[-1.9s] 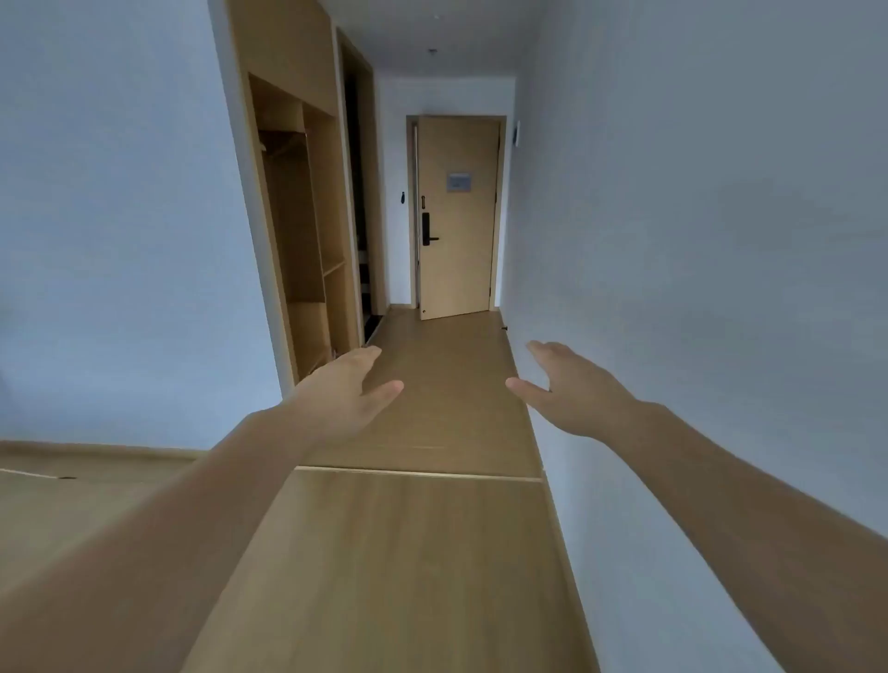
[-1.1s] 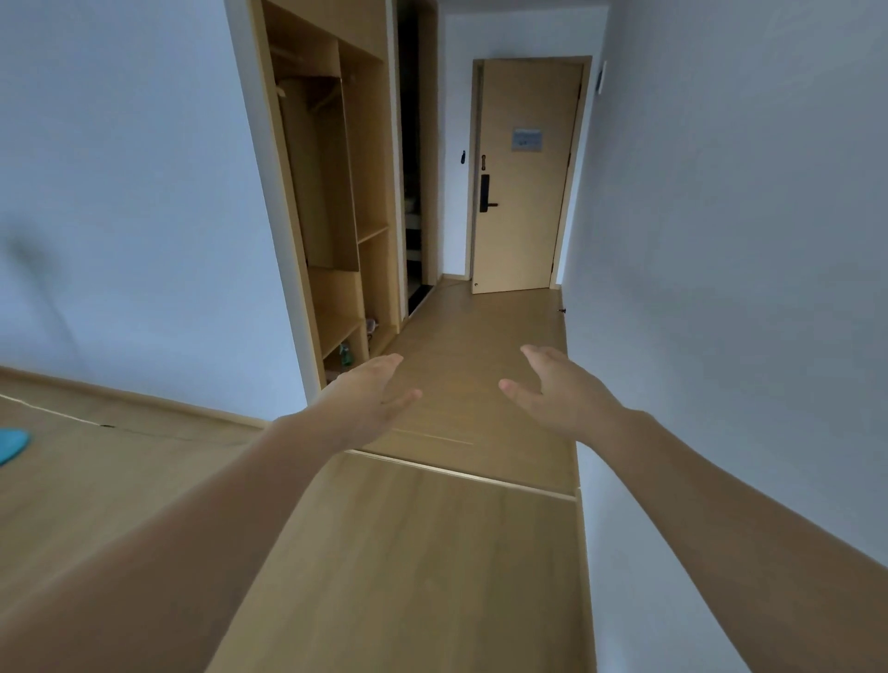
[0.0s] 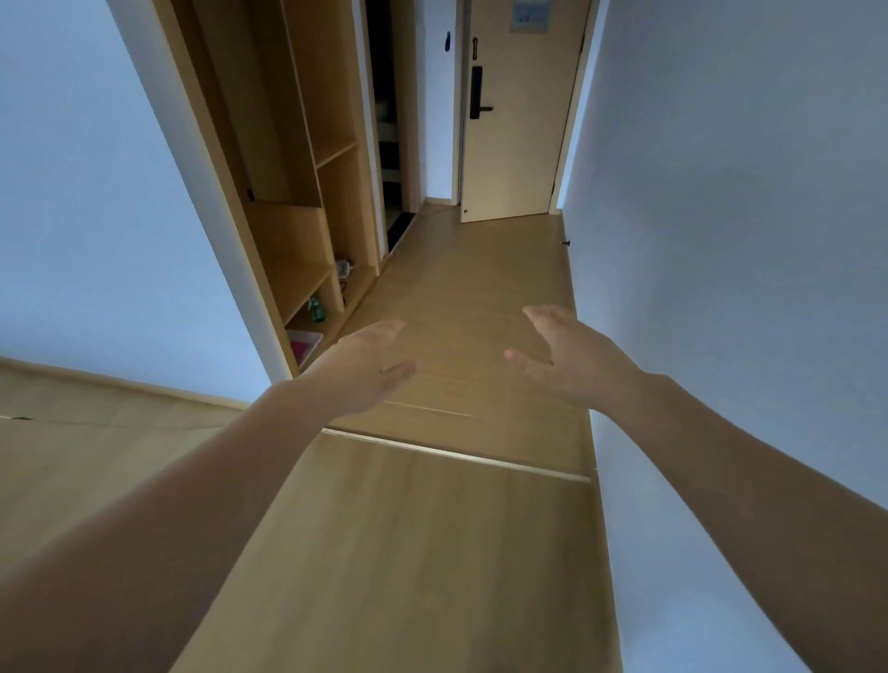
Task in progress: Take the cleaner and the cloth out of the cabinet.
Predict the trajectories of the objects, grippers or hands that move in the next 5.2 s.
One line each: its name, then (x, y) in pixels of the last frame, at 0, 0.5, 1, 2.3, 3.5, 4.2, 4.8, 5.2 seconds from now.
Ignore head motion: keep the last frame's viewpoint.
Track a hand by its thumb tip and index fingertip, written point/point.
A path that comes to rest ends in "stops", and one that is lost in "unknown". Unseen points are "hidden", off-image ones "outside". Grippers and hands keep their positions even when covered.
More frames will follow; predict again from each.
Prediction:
left hand: (415, 362)/(403, 319) (454, 303)/(439, 282) (454, 264)/(436, 251) (406, 202)/(393, 203) (333, 190)/(314, 187) (316, 191)/(297, 191) (297, 202)/(280, 202) (306, 240)/(290, 241)
right hand: (506, 347)/(525, 300) (524, 279)/(529, 252) (501, 248)/(502, 232) (438, 183)/(431, 176) (354, 169)/(343, 163) (322, 174)/(307, 172) (305, 190)/(294, 188) (311, 229)/(299, 227)

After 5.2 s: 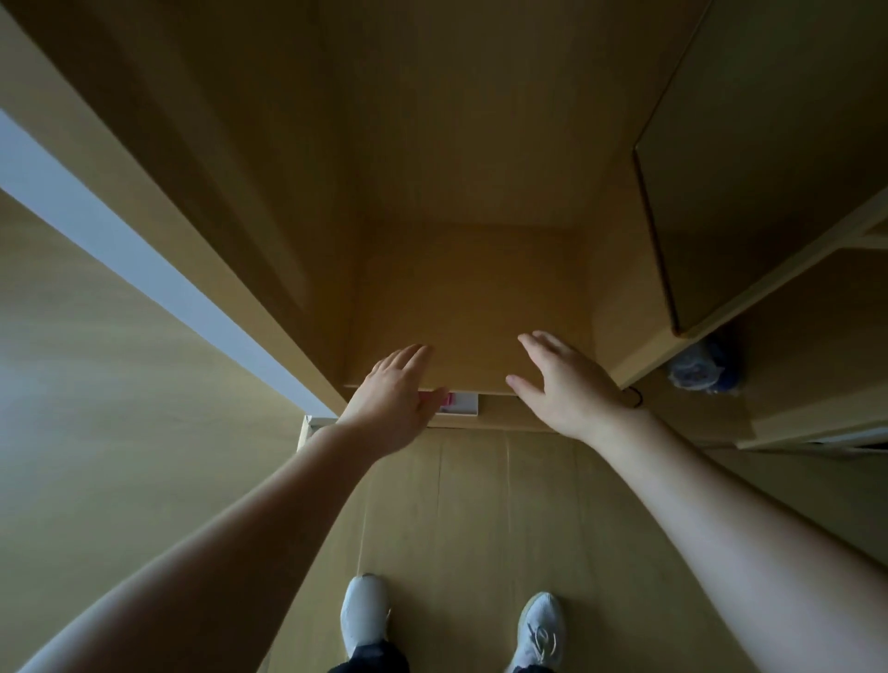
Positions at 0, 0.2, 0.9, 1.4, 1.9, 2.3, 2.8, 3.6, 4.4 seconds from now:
teal spray bottle: (523, 393) (523, 393) (523, 393) (523, 393) (523, 393) (518, 391) (510, 404) (449, 448) (396, 456)
left hand: (444, 384)/(429, 337) (440, 417)/(426, 380) (427, 431)/(421, 403) (448, 422)/(443, 395) (457, 424)/(454, 397) (454, 427)/(451, 400) (455, 432)/(455, 404) (448, 435)/(441, 428) (404, 440)/(398, 433)
right hand: (508, 371)/(519, 327) (488, 409)/(495, 371) (463, 435)/(466, 408) (488, 432)/(493, 407) (518, 403)/(528, 376) (521, 390)/(529, 364) (521, 401)/(516, 388) (456, 436)/(454, 426) (425, 417)/(427, 395)

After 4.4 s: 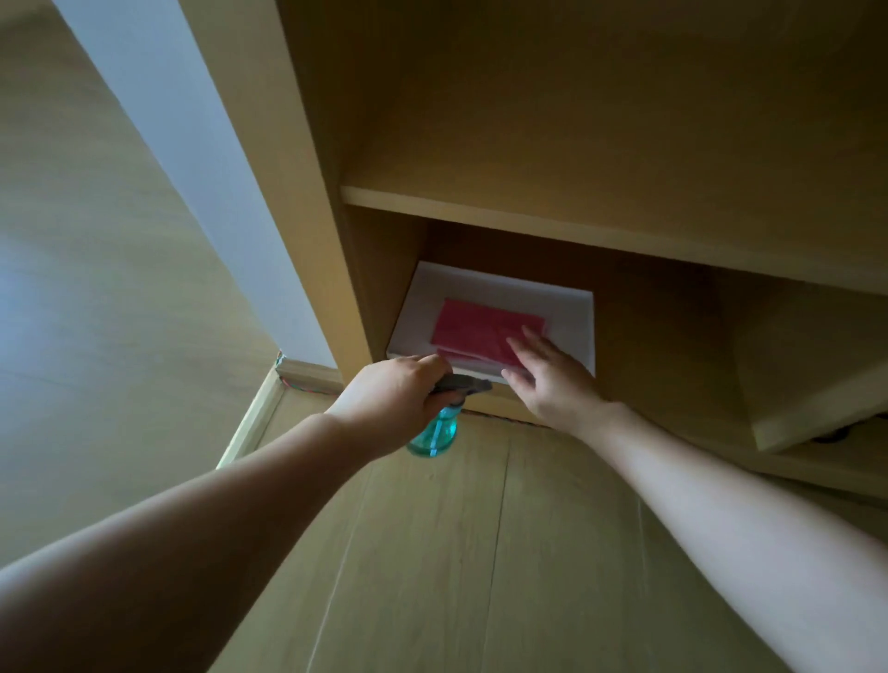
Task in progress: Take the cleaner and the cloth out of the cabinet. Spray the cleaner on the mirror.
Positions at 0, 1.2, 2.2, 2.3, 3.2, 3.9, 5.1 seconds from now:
teal spray bottle: (438, 420) (402, 414) (682, 290) outside hidden hidden hidden
pink cloth: (486, 333) (478, 348) (647, 223) (735, 89) hidden hidden hidden
left hand: (464, 385)/(449, 373) (434, 392)/(424, 383) (607, 273)/(589, 244) (691, 156)/(647, 138) unknown
right hand: (502, 368)/(508, 332) (502, 344)/(491, 333) (658, 235)/(628, 209) (735, 119)/(700, 73) unknown

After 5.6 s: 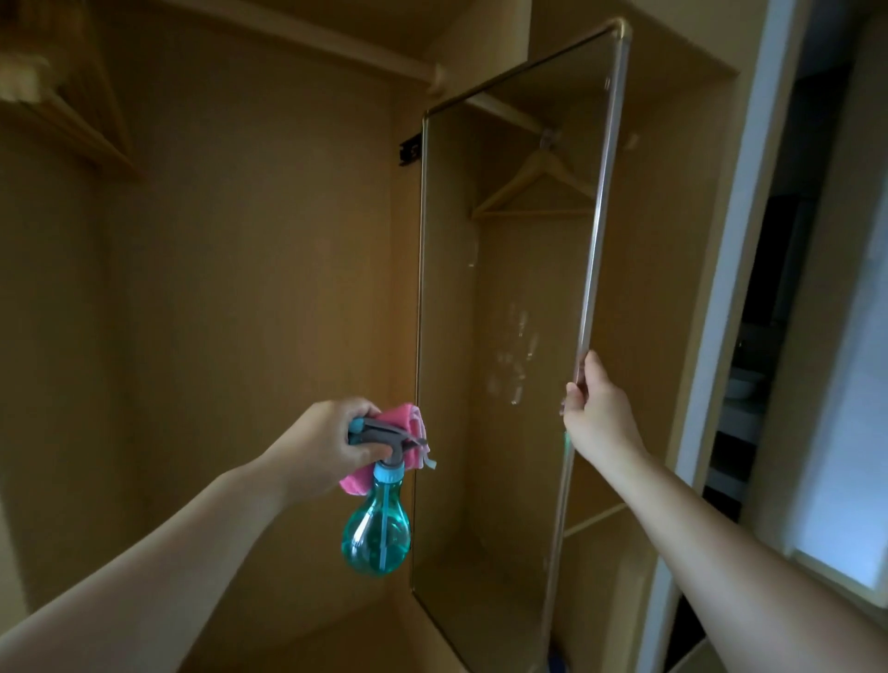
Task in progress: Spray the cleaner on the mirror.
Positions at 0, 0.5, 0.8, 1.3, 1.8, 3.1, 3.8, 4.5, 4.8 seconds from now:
teal spray bottle: (379, 509) (412, 505) (438, 491) (489, 498) (490, 492) (532, 448) (537, 388) (558, 319) (588, 325)
pink cloth: (391, 444) (422, 439) (442, 428) (480, 433) (476, 428) (449, 439) (414, 414) (378, 364) (385, 367)
framed rectangular mirror: (502, 354) (516, 359) (521, 356) (521, 358) (553, 359) stops
left hand: (389, 455)/(391, 437) (418, 448)/(417, 430) (437, 436)/(434, 418) (479, 432)/(470, 418) (480, 424)/(469, 407) (468, 376)/(481, 371) (429, 360)/(431, 349) (392, 304)/(397, 294) (400, 308)/(403, 295)
right hand: (570, 387)/(590, 348) (612, 380)/(627, 345) (614, 366)/(622, 343) (595, 355)/(588, 339) (584, 358)/(582, 341) (505, 380)/(491, 373) (525, 301)/(501, 285) (534, 244)/(541, 244) (567, 254)/(574, 254)

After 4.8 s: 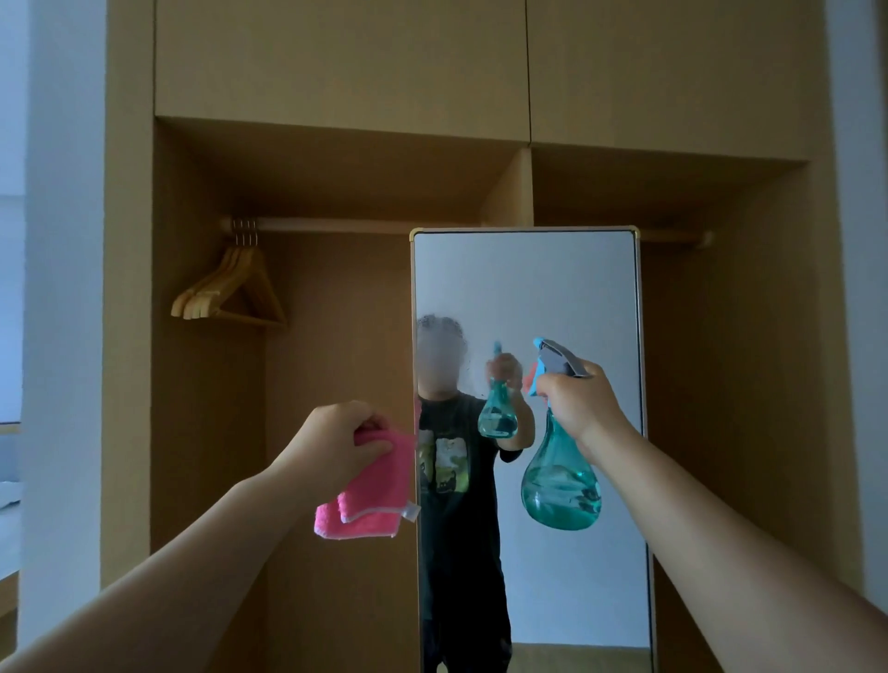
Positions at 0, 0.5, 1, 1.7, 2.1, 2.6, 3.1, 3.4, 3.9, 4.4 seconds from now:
teal spray bottle: (561, 452) (607, 455) (650, 459) (683, 502) (698, 574) (694, 621) (667, 640) (629, 646) (597, 656) outside
pink cloth: (369, 486) (401, 497) (436, 505) (444, 529) (435, 573) (420, 625) (419, 617) (406, 629) (392, 649) (374, 672)
left hand: (385, 436)/(391, 425) (416, 454)/(422, 444) (450, 464)/(458, 457) (456, 487)/(464, 480) (439, 512)/(451, 506) (441, 616)/(451, 571) (422, 593)/(435, 595) (410, 602)/(425, 597) (402, 625)/(413, 612) (381, 642)/(398, 620)
right hand: (536, 385)/(540, 385) (581, 384)/(581, 388) (628, 385)/(620, 391) (663, 424)/(657, 425) (657, 486)/(653, 480) (659, 526)/(650, 522) (623, 551)/(618, 534) (591, 555)/(583, 552) (555, 570)/(548, 566) (534, 592)/(526, 599)

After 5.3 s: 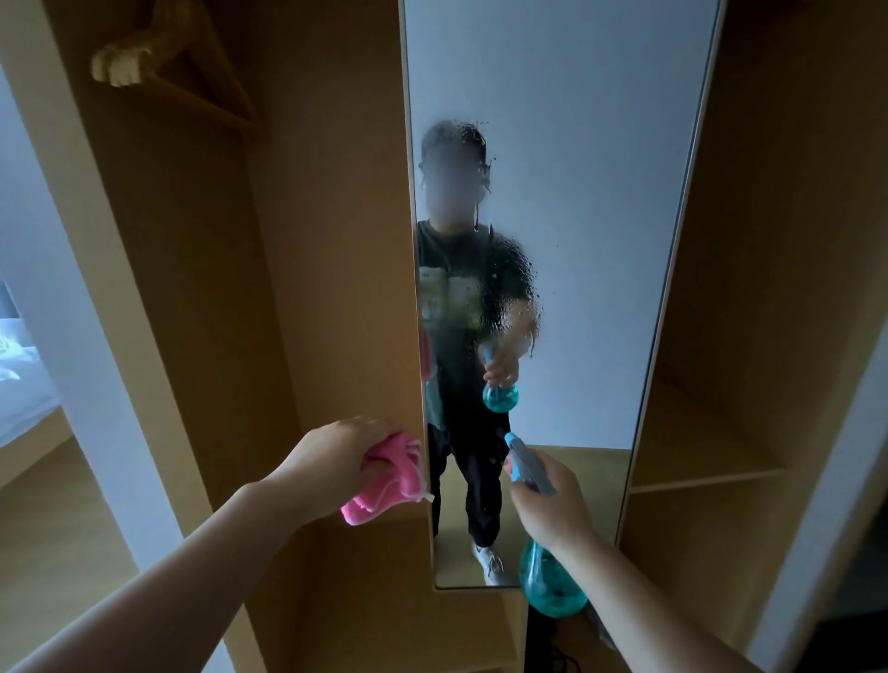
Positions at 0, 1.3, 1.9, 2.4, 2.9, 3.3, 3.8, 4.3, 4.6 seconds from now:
teal spray bottle: (547, 552) (655, 582) (680, 603) (668, 664) outside outside outside outside outside
pink cloth: (387, 477) (457, 492) (471, 506) (460, 569) (455, 591) (441, 599) (413, 605) (404, 608) (403, 604)
left hand: (387, 458)/(407, 447) (458, 473)/(474, 468) (470, 485)/(488, 484) (464, 551)/(478, 548) (458, 572)/(472, 565) (441, 585)/(461, 578) (417, 587)/(435, 579) (406, 586)/(425, 571) (407, 585)/(424, 570)
right hand: (521, 486)/(513, 484) (625, 508)/(620, 480) (653, 521)/(645, 512) (637, 585)/(626, 562) (638, 618)/(630, 609) (597, 630)/(587, 609) (560, 622)/(553, 615) (530, 618)/(518, 603) (531, 609)/(529, 615)

